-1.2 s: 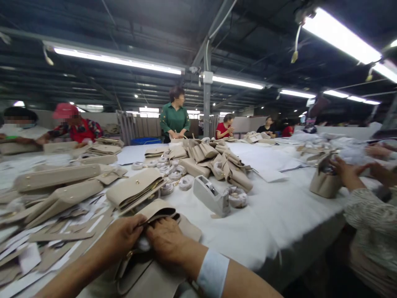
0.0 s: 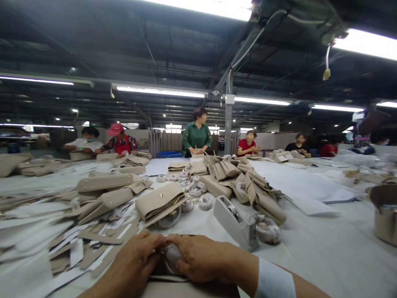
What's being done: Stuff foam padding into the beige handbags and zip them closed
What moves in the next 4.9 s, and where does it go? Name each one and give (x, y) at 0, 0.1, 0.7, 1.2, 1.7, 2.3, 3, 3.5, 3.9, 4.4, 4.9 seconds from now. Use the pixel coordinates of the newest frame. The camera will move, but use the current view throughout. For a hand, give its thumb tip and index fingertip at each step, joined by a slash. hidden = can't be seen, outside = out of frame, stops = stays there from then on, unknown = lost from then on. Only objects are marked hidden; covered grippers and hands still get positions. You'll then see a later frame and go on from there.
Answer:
beige flap handbag: (183, 280) (188, 278) outside outside outside outside outside outside outside (188, 290) outside
white foam padding: (173, 256) (177, 256) (173, 248) (179, 255) (175, 259) (175, 264) (170, 260) hidden hidden hidden hidden
left hand: (158, 254)/(166, 254) (159, 252)/(164, 257) (167, 257)/(172, 246) (165, 254)/(165, 254) (163, 252)/(162, 260) (164, 248)/(165, 252) (152, 252)/(156, 251) (146, 264)/(146, 268) (149, 273)/(157, 267) (153, 264)/(158, 253) unknown
right hand: (180, 266)/(169, 243) (186, 271)/(168, 246) (178, 261)/(175, 243) (199, 253)/(169, 244) (186, 255)/(182, 253) (187, 264)/(191, 261) (184, 272)/(179, 263) unknown

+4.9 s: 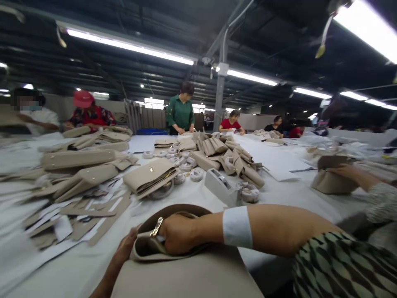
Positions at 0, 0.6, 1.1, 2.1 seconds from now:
beige flap handbag: (180, 261) (188, 257) (187, 248) (185, 249)
white foam padding: hidden (197, 227) (196, 218) hidden
right hand: (163, 248)/(164, 246) (166, 236)/(159, 237) (209, 204)/(201, 199) (215, 207)/(209, 211)

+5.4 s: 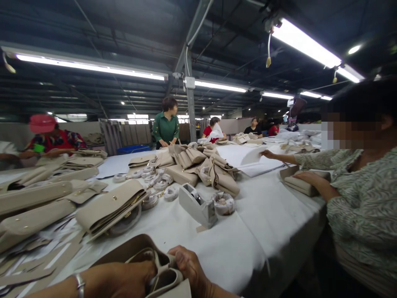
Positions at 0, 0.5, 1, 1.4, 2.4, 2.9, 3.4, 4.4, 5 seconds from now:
beige flap handbag: (146, 269) outside outside outside outside outside outside outside outside
white foam padding: hidden hidden (157, 270) (133, 283) (127, 278) (127, 278) (107, 285) (106, 280) hidden
right hand: (178, 253)/(165, 267) (176, 256)/(166, 266) (178, 251)/(172, 268) (171, 254)/(167, 276) (169, 259)/(157, 269) (167, 249)/(162, 252) (99, 297)/(113, 297) (108, 276)/(105, 280) (102, 287)/(102, 293)

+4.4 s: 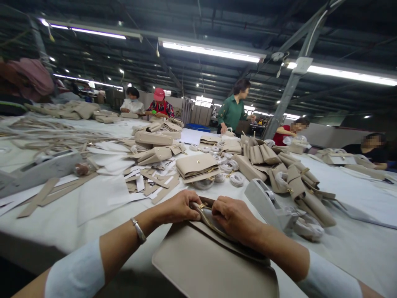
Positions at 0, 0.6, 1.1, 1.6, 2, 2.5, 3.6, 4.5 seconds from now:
beige flap handbag: (211, 252) (210, 254) (212, 253) (214, 254) (221, 254) (218, 258) (198, 231) (285, 149)
left hand: (199, 219)/(201, 212) (207, 223)/(208, 216) (208, 217)/(208, 214) (208, 216)/(207, 215) (207, 216)/(206, 214) (207, 214)/(207, 213) (206, 203)/(202, 204) (207, 205)/(200, 212)
right hand: (219, 215)/(215, 216) (214, 219)/(212, 222) (209, 208)/(203, 207) (208, 210)/(209, 214) (220, 217)/(221, 220) (254, 244)/(257, 248) (250, 247)/(244, 231) (271, 146)/(270, 148)

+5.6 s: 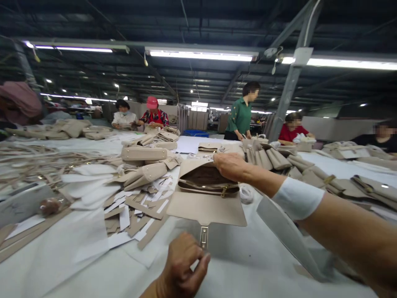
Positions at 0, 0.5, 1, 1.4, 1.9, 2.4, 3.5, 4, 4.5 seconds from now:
beige flap handbag: (208, 189) (239, 289) outside outside (257, 287) (249, 269) (256, 291) (256, 284) (273, 295)
right hand: (218, 163)/(217, 165) (258, 215)/(270, 224) (262, 243)/(258, 243) (255, 248)/(254, 250) (255, 240)/(253, 241) (259, 231)/(254, 242) (280, 268)/(284, 276) (274, 269)/(277, 271) outside/(275, 279)

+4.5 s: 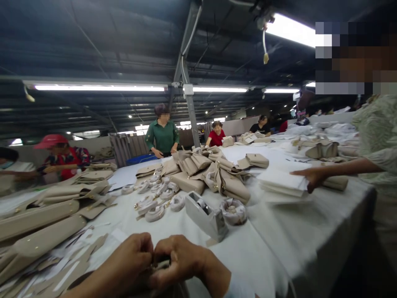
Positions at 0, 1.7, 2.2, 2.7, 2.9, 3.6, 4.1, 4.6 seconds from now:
beige flap handbag: (149, 283) hidden (111, 267) outside stops
white foam padding: hidden outside outside (104, 224) (135, 230) (140, 241) (147, 232) (134, 254)
left hand: (143, 254)/(146, 255) outside unknown

